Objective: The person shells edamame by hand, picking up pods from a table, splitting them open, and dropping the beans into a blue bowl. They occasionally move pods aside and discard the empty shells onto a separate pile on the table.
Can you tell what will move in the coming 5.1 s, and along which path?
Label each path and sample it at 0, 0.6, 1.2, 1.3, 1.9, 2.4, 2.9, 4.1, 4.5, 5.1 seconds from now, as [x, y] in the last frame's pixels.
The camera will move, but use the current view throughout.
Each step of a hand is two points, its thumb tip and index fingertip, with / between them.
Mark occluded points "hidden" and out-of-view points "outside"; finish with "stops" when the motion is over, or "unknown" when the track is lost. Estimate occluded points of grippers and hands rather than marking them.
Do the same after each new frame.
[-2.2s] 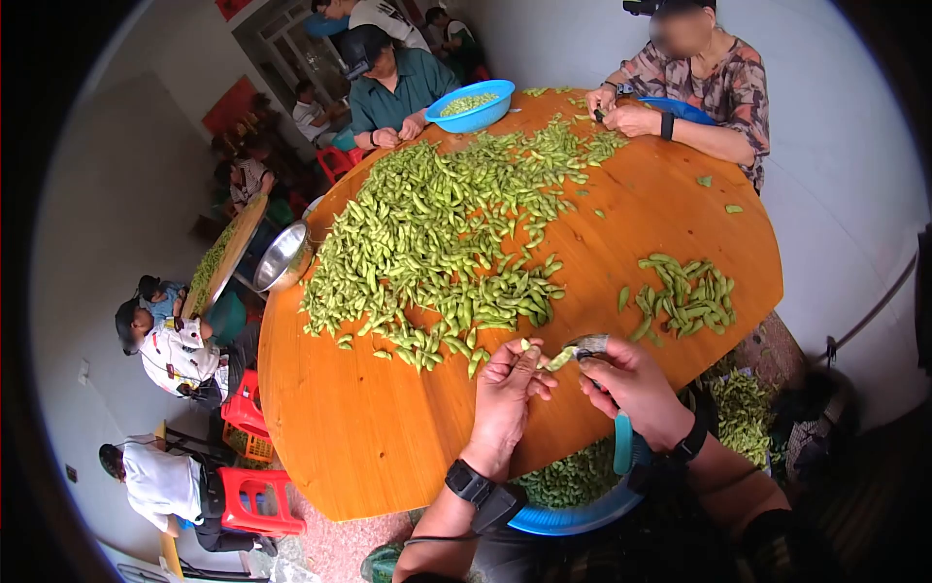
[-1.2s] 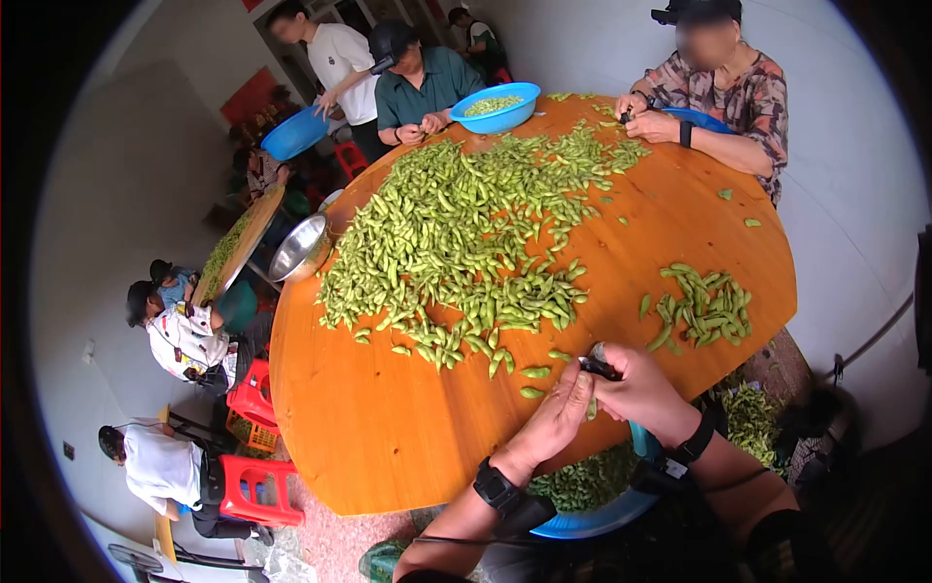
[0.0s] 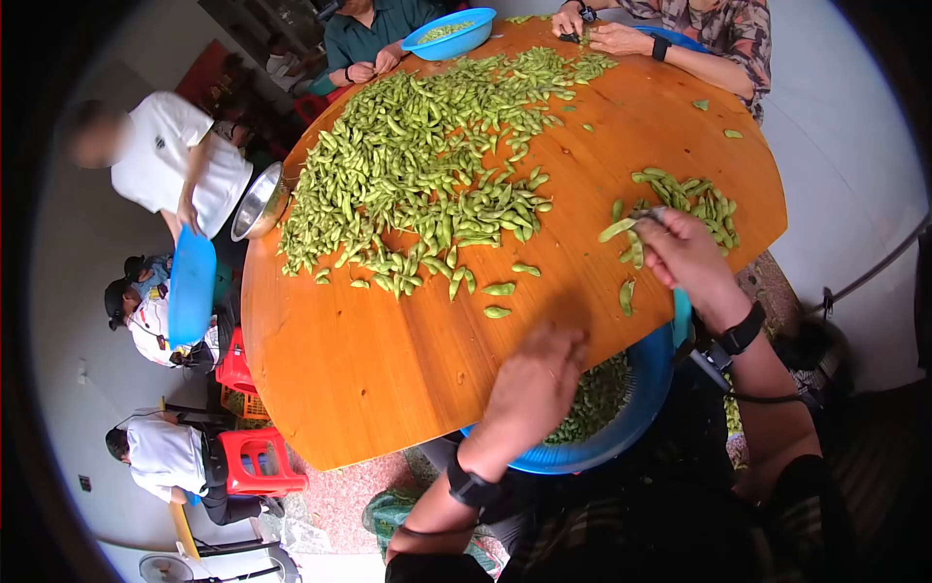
small knife with teal handle: [667, 268] [674, 291] [618, 320] [615, 322] [617, 325] [611, 320] [616, 321] [611, 343] [617, 343] [619, 344]
green edamame pod: [619, 229] [633, 254] hidden hidden hidden hidden hidden hidden hidden hidden
green edamame pod: [499, 289] [506, 284] [551, 284] [557, 285] [558, 288] [556, 293] [565, 296] [562, 308] [569, 308] [557, 312]
left hand: [574, 347]/[580, 328] [496, 295]/[499, 276] [544, 292]/[547, 272] [552, 294]/[555, 269] [552, 301]/[560, 268] [557, 316]/[541, 268] [550, 317]/[554, 261] [567, 332]/[563, 289] [570, 329]/[565, 290] [544, 313]/[562, 311]
right hand: [639, 232]/[643, 243] [654, 264]/[642, 262] [588, 292]/[576, 300] [585, 296]/[574, 307] [585, 309]/[580, 324] [576, 309]/[573, 309] [586, 319]/[580, 323] [585, 334]/[584, 347] [589, 333]/[592, 347] [581, 336]/[571, 340]

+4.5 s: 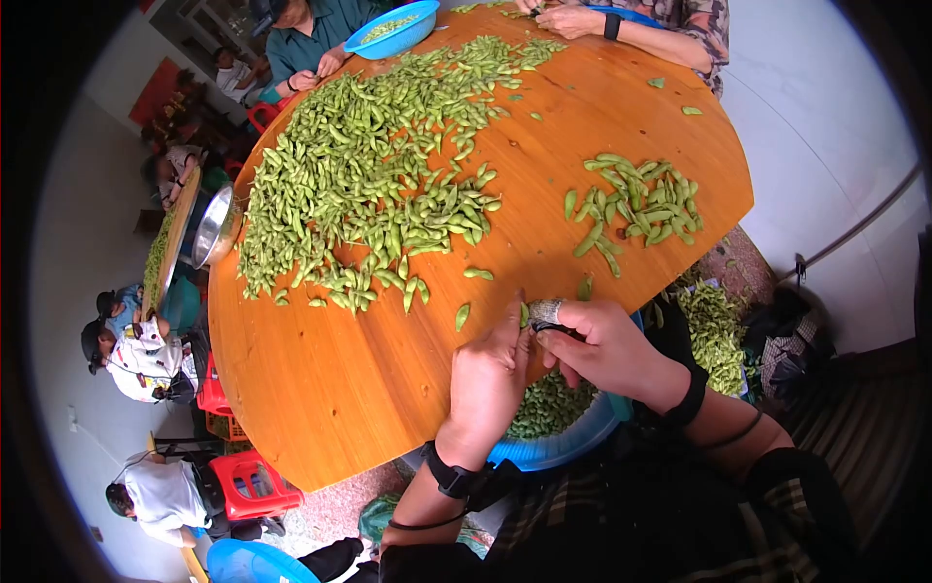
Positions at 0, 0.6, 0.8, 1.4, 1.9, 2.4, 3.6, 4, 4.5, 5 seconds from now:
small knife with teal handle: [577, 347] [578, 348] [567, 352] [646, 270] [558, 323] [570, 341] [581, 349] [577, 349] [591, 358] [589, 358]
green edamame pod: [524, 313] [511, 319] [508, 333] [612, 228] hidden hidden hidden hidden hidden hidden
short green edamame pod: [462, 315] [462, 315] [462, 315] [481, 307] [499, 301] [508, 312] [525, 332] [514, 326] [527, 329] [526, 329]
green edamame pod: [479, 273] [479, 273] [479, 273] [482, 273] hidden hidden [469, 330] stops
left hand: [528, 334]/[519, 294] [498, 323]/[517, 318] [505, 333]/[522, 313] [471, 293]/[474, 272] [511, 308]/[503, 282] [507, 322]/[500, 295] [513, 332]/[523, 319] [510, 338]/[507, 326] [512, 334]/[516, 325] [510, 334]/[519, 322]
right hand: [546, 339]/[552, 352] [538, 344]/[528, 348] [544, 349]/[528, 337] [628, 254]/[614, 240] [530, 319]/[521, 311] [537, 330]/[539, 341] [545, 333]/[537, 338] [546, 346]/[543, 335] stops

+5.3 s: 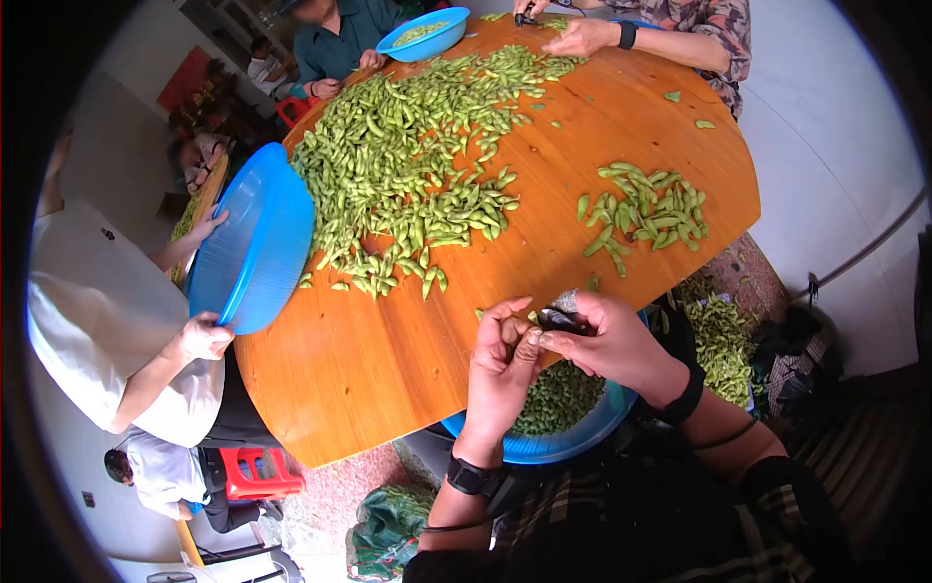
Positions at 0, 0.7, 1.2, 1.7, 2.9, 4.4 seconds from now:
small knife with teal handle: [582, 338] [571, 342] [573, 349] [569, 345] [650, 224] [592, 344]
short green edamame pod: [534, 318] [543, 329] [543, 339] [541, 338] [632, 210] hidden
green edamame pod: [481, 313] [481, 313] [481, 313] [481, 313] [481, 313] [535, 321]
left hand: [531, 326]/[529, 300] [539, 332]/[544, 318] [537, 339]/[541, 336] [535, 336]/[539, 334] [548, 396]/[555, 379] [538, 335]/[530, 298]
right hand: [547, 337]/[557, 338] [556, 333]/[566, 320] [557, 347]/[568, 339] [546, 336]/[565, 332] [640, 223]/[647, 215] [562, 329]/[572, 347]

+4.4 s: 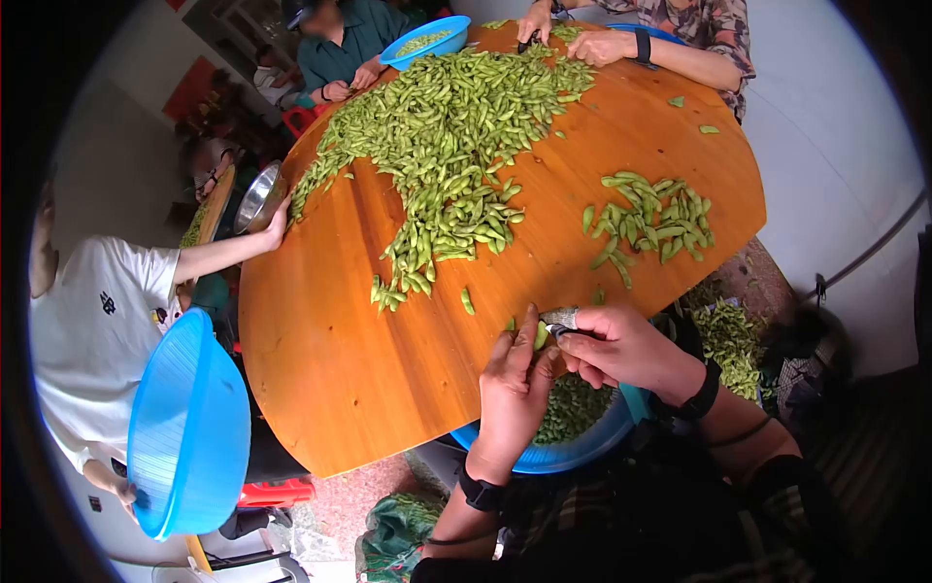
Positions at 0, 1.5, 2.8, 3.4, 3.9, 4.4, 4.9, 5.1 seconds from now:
small knife with teal handle: [597, 359] [571, 349] [664, 279] [667, 281] [601, 345] [597, 363] stops
green edamame pod: [540, 335] [532, 339] [627, 230] hidden hidden hidden hidden hidden
green edamame pod: [467, 300] [467, 300] [467, 300] [463, 305] [531, 319] [544, 337] [554, 342] [552, 338]
left hand: [544, 350]/[535, 313] [518, 337]/[527, 329] [528, 396]/[527, 376] [471, 301]/[456, 299] [527, 325]/[530, 316] [545, 346]/[540, 326] stops
right hand: [567, 344]/[577, 362] [547, 349]/[535, 333] [646, 239]/[636, 238] [651, 240]/[639, 237] [570, 325]/[557, 330] [566, 348]/[566, 362] stops

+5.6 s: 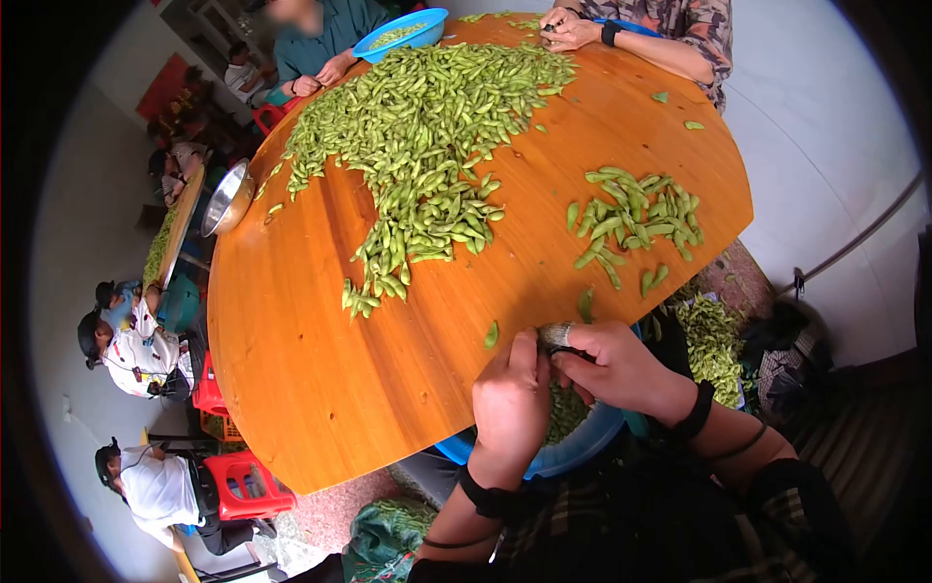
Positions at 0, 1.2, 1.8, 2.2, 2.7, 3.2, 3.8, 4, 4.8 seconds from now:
small knife with teal handle: [591, 369] [578, 360] [565, 367] [646, 244] [609, 285] [589, 303] [581, 363] [581, 364] [575, 346]
green edamame pod: [542, 344] [529, 353] [518, 357] [624, 231] hidden hidden hidden hidden hidden
green edamame pod: hidden hidden hidden hidden hidden [407, 298] [521, 327] [522, 328] [509, 328]
left hand: [539, 356]/[535, 340] [506, 359]/[513, 355] [508, 362]/[519, 363] [525, 431]/[531, 419] [467, 315]/[461, 303] [424, 302]/[413, 297] [527, 346]/[519, 330] [529, 348]/[522, 341] [498, 328]/[504, 304]
right hand: [559, 360]/[562, 369] [556, 366]/[550, 364] [548, 364]/[539, 357] [634, 251]/[635, 242] [605, 285]/[602, 274] [578, 303]/[572, 299] [546, 345]/[553, 364] [546, 346]/[553, 363] [531, 328]/[521, 332]

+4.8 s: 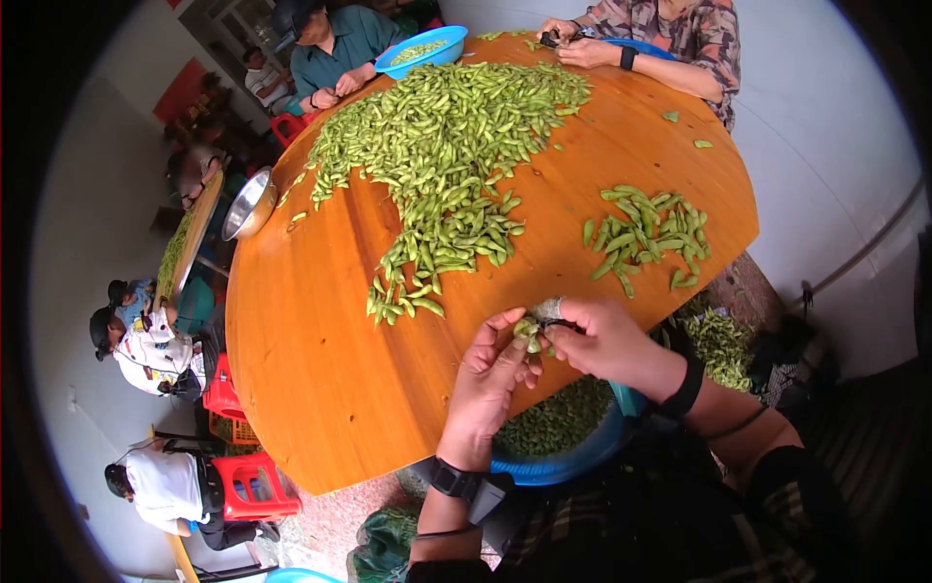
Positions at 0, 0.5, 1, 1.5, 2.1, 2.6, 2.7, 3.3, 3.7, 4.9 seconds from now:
small knife with teal handle: [591, 351] [575, 373] [571, 371] [589, 391] [675, 284] [637, 342] [614, 357] [607, 376] [606, 372] [581, 358]
green edamame pod: [530, 334] [519, 339] [517, 338] [532, 350] [645, 240] hidden hidden hidden hidden hidden
green edamame pod: hidden hidden hidden hidden hidden [475, 309] [522, 324] [550, 346] [542, 345] [533, 341]
left hand: [520, 334]/[525, 312] [520, 340]/[527, 314] [514, 344]/[530, 316] [525, 357]/[541, 336] [542, 416]/[558, 396] [474, 320]/[472, 315] [514, 337]/[514, 325] [553, 363]/[544, 324] [544, 360]/[544, 323] [531, 342]/[541, 322]
right hand: [550, 334]/[541, 338] [544, 350]/[528, 345] [541, 349]/[521, 335] [557, 355]/[540, 352] [653, 249]/[646, 252] [609, 323]/[588, 310] [584, 340]/[568, 337] [574, 360]/[577, 373] [571, 353]/[567, 365] [552, 355]/[543, 348]

